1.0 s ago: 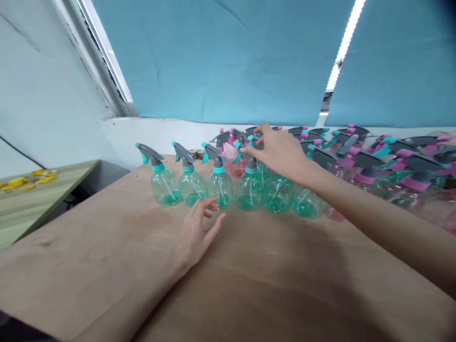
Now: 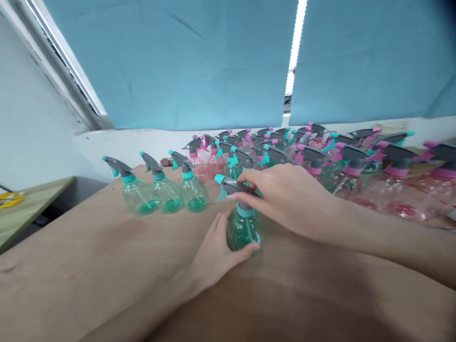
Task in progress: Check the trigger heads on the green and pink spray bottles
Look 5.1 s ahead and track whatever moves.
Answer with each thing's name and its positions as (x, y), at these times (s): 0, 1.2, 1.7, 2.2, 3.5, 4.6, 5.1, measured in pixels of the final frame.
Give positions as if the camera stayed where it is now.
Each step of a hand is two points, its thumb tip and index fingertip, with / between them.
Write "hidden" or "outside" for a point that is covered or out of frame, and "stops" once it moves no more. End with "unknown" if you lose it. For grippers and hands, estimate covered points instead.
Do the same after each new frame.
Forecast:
green spray bottle with grey trigger head: (244, 221) (333, 233) (346, 227) hidden (343, 231) stops
left hand: (255, 243)/(239, 206) (320, 270)/(310, 219) (286, 247)/(286, 222) (285, 245)/(283, 222) stops
right hand: (236, 194)/(248, 191) (325, 202)/(319, 199) (330, 205)/(335, 205) unknown

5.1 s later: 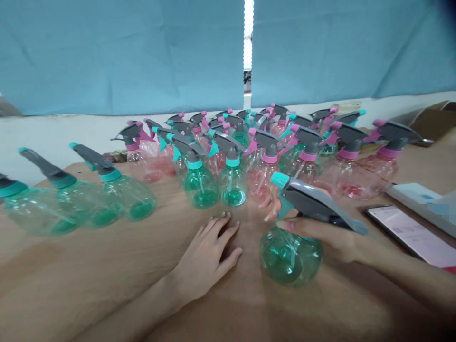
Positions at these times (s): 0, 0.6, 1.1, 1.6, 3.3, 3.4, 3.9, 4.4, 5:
green spray bottle with grey trigger head: (293, 239) (288, 234) (284, 234) stops
right hand: (280, 227)/(279, 222) (273, 209)/(260, 197) (262, 217)/(261, 218) (268, 215)/(264, 222) (265, 217)/(259, 219) (266, 217)/(260, 221) (265, 215)/(263, 226) (266, 216)/(265, 230) (267, 217)/(261, 221)

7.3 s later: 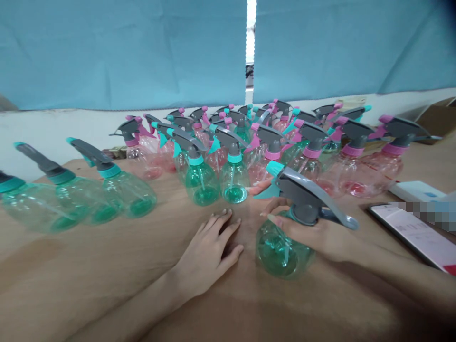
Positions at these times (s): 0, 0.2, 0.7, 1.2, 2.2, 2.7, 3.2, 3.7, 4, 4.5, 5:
green spray bottle with grey trigger head: (288, 234) (288, 234) (288, 234) (289, 235) (288, 234) (288, 234) (265, 233) (179, 243) (149, 234) (155, 208) (159, 195)
left hand: (240, 247)/(241, 223) (240, 247)/(240, 223) (239, 246)/(240, 223) (239, 247)/(240, 223) (239, 246)/(240, 222) (239, 246)/(240, 222) (245, 257)/(244, 224) (202, 266)/(180, 217) (174, 253)/(151, 219) (168, 223)/(146, 196) (171, 205)/(148, 181)
right hand: (269, 216)/(269, 229) (269, 217)/(268, 228) (272, 218)/(266, 223) (282, 222)/(286, 232) (274, 216)/(263, 224) (269, 213)/(257, 225) (239, 215)/(235, 184) (141, 235)/(156, 217) (116, 261)/(120, 200) (173, 149)/(186, 136) (178, 149)/(192, 142)

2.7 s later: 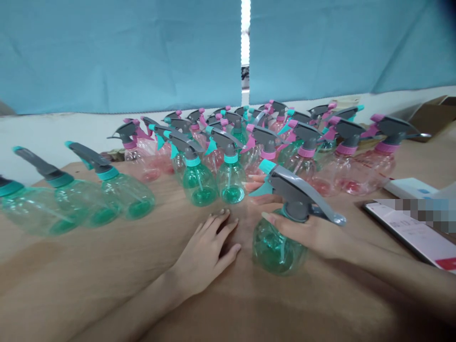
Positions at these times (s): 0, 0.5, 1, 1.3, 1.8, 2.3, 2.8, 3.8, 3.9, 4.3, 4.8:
green spray bottle with grey trigger head: (282, 232) (261, 231) (177, 243) (147, 235) (153, 209) (157, 197) (154, 192) (159, 187) stops
green spray bottle with grey trigger head: (197, 176) (197, 176) (197, 176) (197, 176) (197, 176) (196, 182) (195, 190) (261, 237) (275, 234) (286, 234) (291, 232)
left hand: (237, 246)/(237, 222) (242, 256)/(240, 224) (200, 265)/(178, 217) (172, 253)/(149, 220) (166, 224)/(144, 198) (169, 207)/(146, 183) (168, 203)/(145, 182) (284, 278)/(256, 218) (304, 281)/(270, 222) (296, 295)/(271, 218) (259, 273)/(250, 221)
right hand: (264, 212)/(253, 224) (234, 214)/(231, 185) (138, 236)/(154, 218) (114, 261)/(118, 202) (170, 151)/(182, 138) (175, 151)/(189, 144) (175, 156)/(188, 156) (259, 250)/(252, 187) (265, 227)/(258, 188) (270, 211)/(263, 201) (269, 207)/(275, 208)

